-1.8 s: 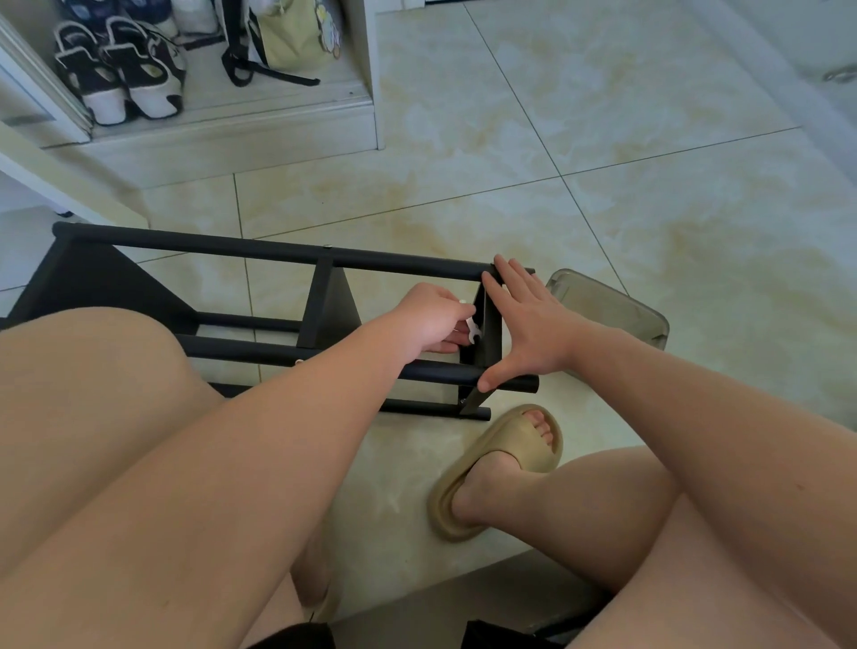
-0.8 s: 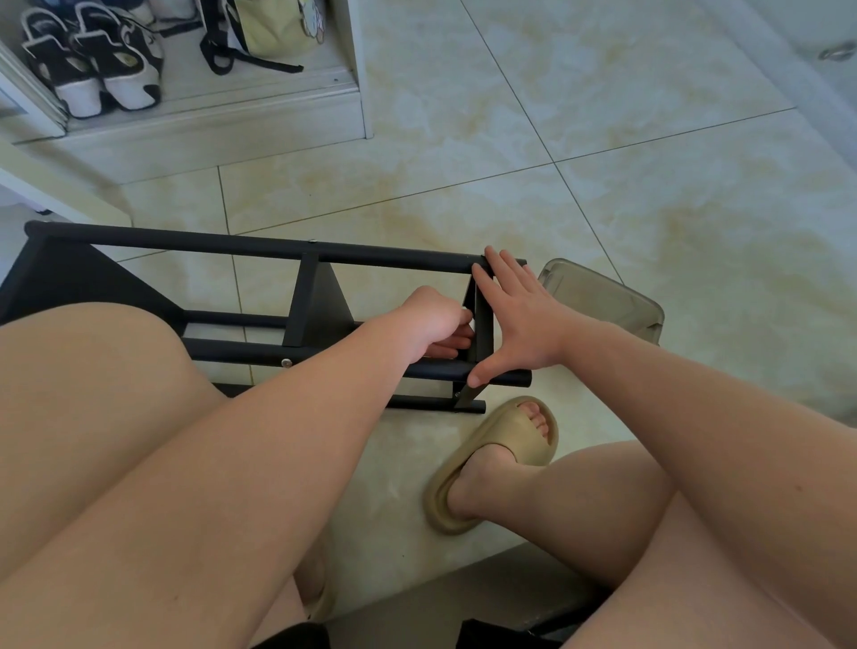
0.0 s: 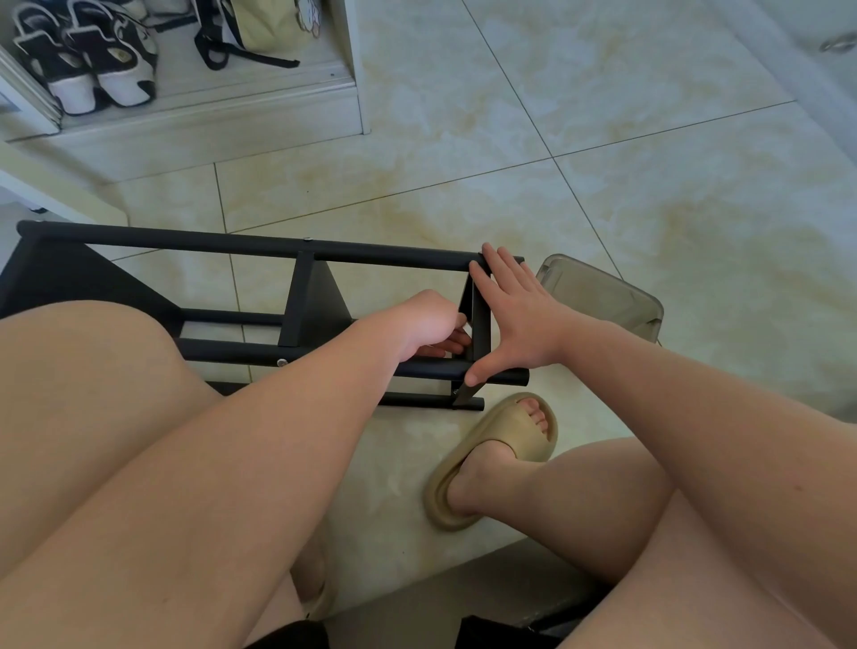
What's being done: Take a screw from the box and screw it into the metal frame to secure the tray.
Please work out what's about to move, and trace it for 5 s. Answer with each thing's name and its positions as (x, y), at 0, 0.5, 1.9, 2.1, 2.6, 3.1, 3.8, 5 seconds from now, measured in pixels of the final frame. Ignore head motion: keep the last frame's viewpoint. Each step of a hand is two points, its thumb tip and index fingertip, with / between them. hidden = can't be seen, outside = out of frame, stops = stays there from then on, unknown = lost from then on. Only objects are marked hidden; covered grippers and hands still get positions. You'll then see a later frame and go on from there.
black metal shelf frame: (311, 302) (310, 301) (312, 309) (309, 298) (269, 220) (310, 220) (292, 227) (289, 235)
small silver wrench: (465, 327) (460, 338) (378, 233) (377, 222) (349, 200) (368, 272) (366, 284) (408, 268)
left hand: (457, 317)/(466, 328) (448, 332)/(458, 344) (365, 232)/(358, 257) (356, 221)/(361, 236) (326, 203)/(330, 201) (346, 272)/(351, 271) (354, 278)/(355, 286) (411, 266)/(412, 269)
right hand: (457, 380)/(474, 255) (457, 379)/(474, 254) (456, 295)/(471, 266) (444, 266)/(465, 246) (443, 244)/(435, 216) (444, 283)/(440, 267) (411, 312)/(405, 241) (404, 304)/(403, 231)

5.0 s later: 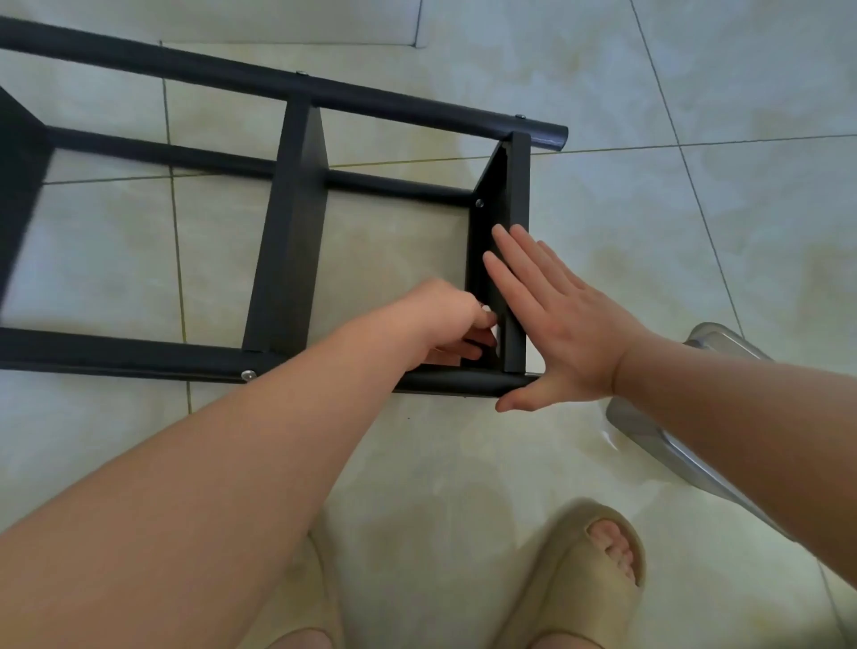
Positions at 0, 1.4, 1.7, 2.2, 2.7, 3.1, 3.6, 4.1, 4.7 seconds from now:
small silver wrench: (489, 316) (489, 318) (488, 322) (487, 332) (484, 343) (486, 354) (479, 350) (491, 330) (489, 308)
left hand: (497, 313)/(494, 317) (494, 309)/(494, 315) (491, 310)/(491, 320) (479, 318)/(486, 327) (469, 337)/(480, 348) (476, 357)/(477, 365) (474, 350)/(481, 346) (488, 322)/(495, 325) (495, 305)/(494, 304)

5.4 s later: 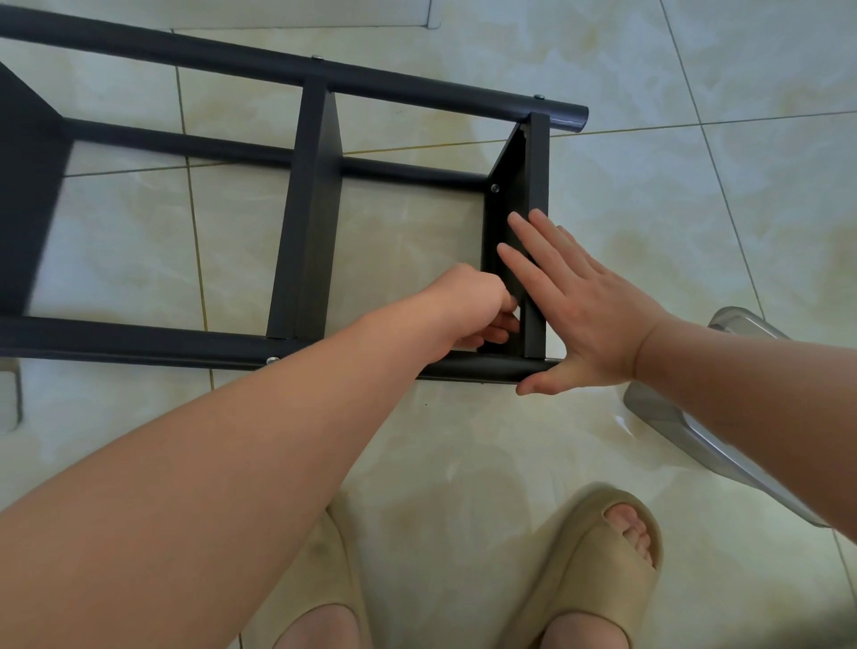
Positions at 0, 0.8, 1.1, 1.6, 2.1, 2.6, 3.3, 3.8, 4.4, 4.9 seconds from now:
small silver wrench: (514, 308) (511, 316) (510, 323) (508, 337) (499, 342) (511, 319) (507, 289) (506, 290) (512, 302) (511, 312)
left hand: (510, 299)/(516, 307) (501, 304)/(511, 313) (495, 315)/(510, 321) (495, 342)/(501, 349) (493, 343)/(500, 336) (512, 301)/(510, 307) (514, 286)/(513, 287) (512, 287)/(512, 285) (511, 289)/(515, 299) (505, 295)/(510, 302)

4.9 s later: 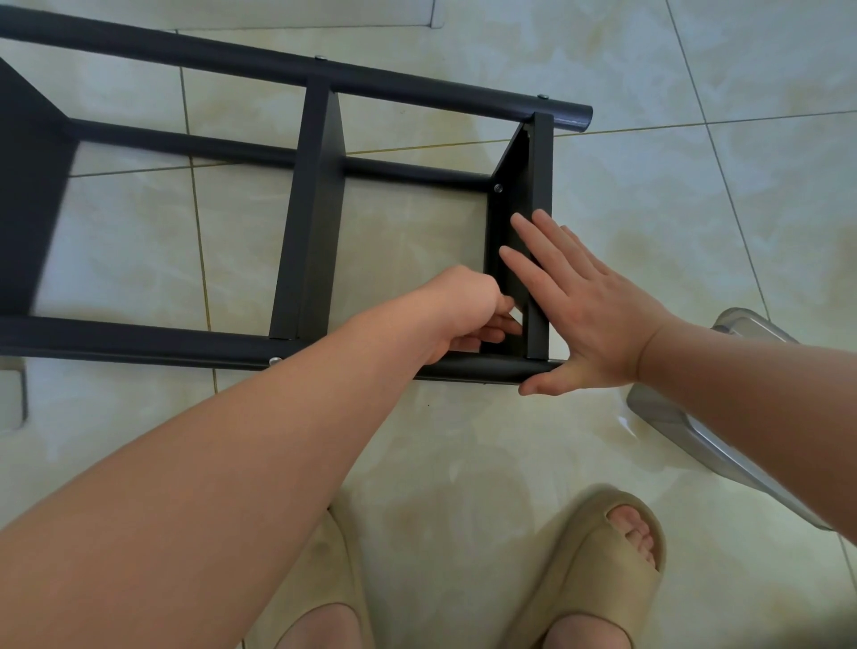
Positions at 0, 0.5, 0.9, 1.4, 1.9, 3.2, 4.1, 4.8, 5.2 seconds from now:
small silver wrench: (514, 313) (513, 318) (509, 330) (510, 342) (513, 325) (514, 310) (510, 325) (510, 341) (452, 265)
left hand: (508, 296)/(513, 303) (504, 304)/(513, 311) (492, 322)/(505, 333) (499, 344)/(504, 346) (505, 316)/(515, 315) (510, 295)/(513, 301) (494, 320)/(510, 328) (494, 347)/(501, 354) (425, 278)/(427, 282)
right hand: (509, 377)/(513, 243) (508, 378)/(512, 244) (508, 375)/(512, 243) (508, 376)/(511, 243) (507, 376)/(512, 244) (508, 377)/(512, 244) (507, 376)/(511, 243) (506, 376)/(511, 247) (515, 344)/(512, 215)

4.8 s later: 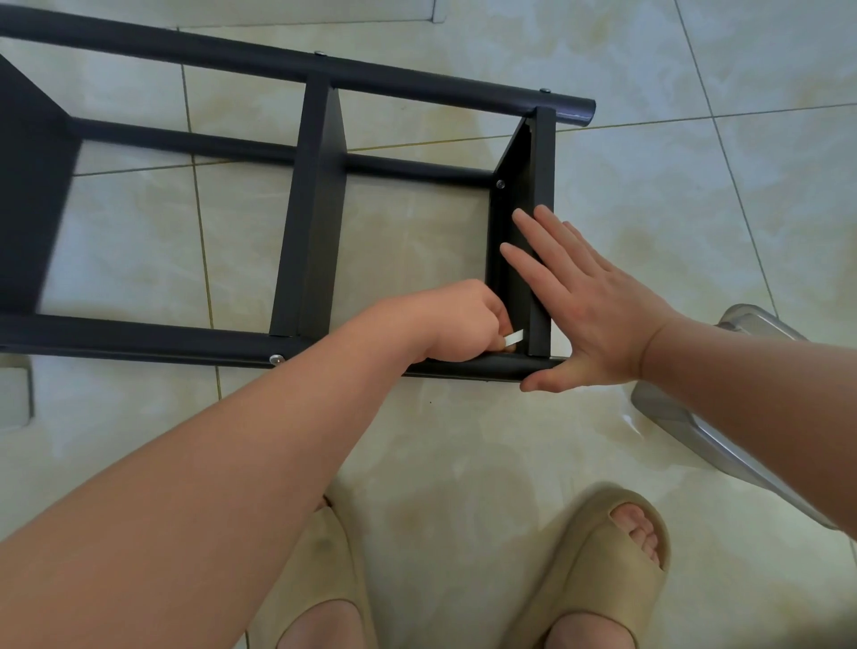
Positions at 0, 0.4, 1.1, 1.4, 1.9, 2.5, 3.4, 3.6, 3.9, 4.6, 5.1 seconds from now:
black metal shelf frame: (311, 211) (308, 196) (314, 260) (305, 257) (241, 396) (262, 572) (294, 545) (293, 545) (283, 554) (277, 553) (273, 552)
small silver wrench: (512, 339) (452, 261) (470, 52) outside (532, 407) (551, 614) (603, 611) (640, 620) (618, 555) (607, 575) (604, 553)
left hand: (495, 344)/(502, 351) (426, 275)/(428, 279) (446, 75)/(445, 70) (481, 14)/(483, 29) (481, 432)/(486, 440) (482, 632)/(490, 631) (572, 610)/(592, 614) (618, 585)/(650, 621) (637, 551)/(614, 532) (621, 551)/(611, 537) (611, 546)/(599, 536)
right hand: (508, 373)/(512, 243) (515, 341)/(513, 211) (518, 157)/(540, 113) (559, 181)/(609, 92) (630, 529)/(662, 452) outside/(691, 535) outside/(730, 451) outside/(724, 452) outside/(717, 449) outside/(706, 445) outside/(708, 443)

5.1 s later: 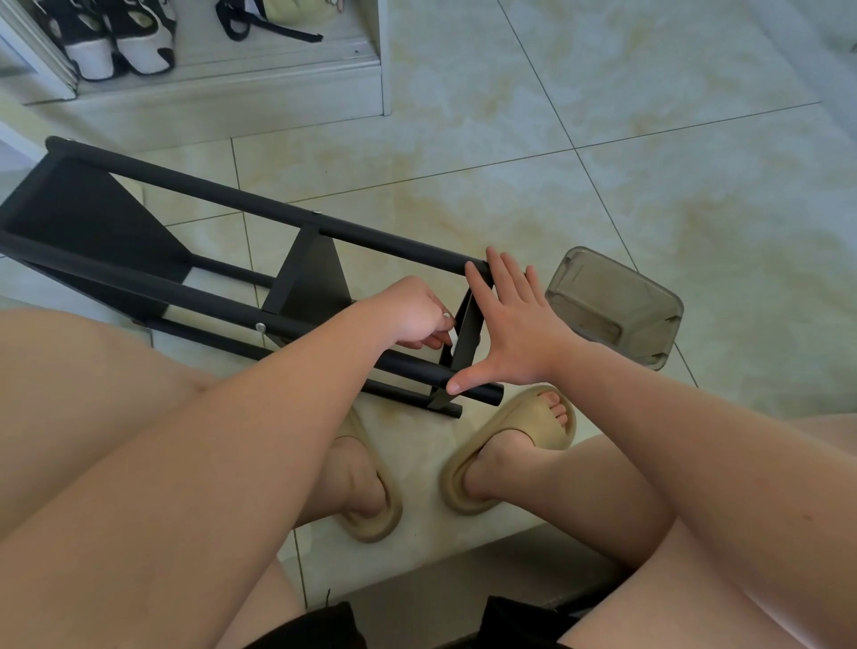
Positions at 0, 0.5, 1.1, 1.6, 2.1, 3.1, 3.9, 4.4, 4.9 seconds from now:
small silver wrench: (450, 325) (452, 328) (447, 340) (441, 357) (443, 347) (451, 323) (449, 332) (445, 337) (442, 341)
left hand: (448, 316)/(450, 323) (451, 318)/(450, 326) (441, 327)/(447, 339) (431, 354)/(433, 362) (437, 343)/(447, 342) (452, 321)/(452, 325) (445, 318)/(448, 328) (437, 319)/(445, 329) (432, 325)/(444, 336)

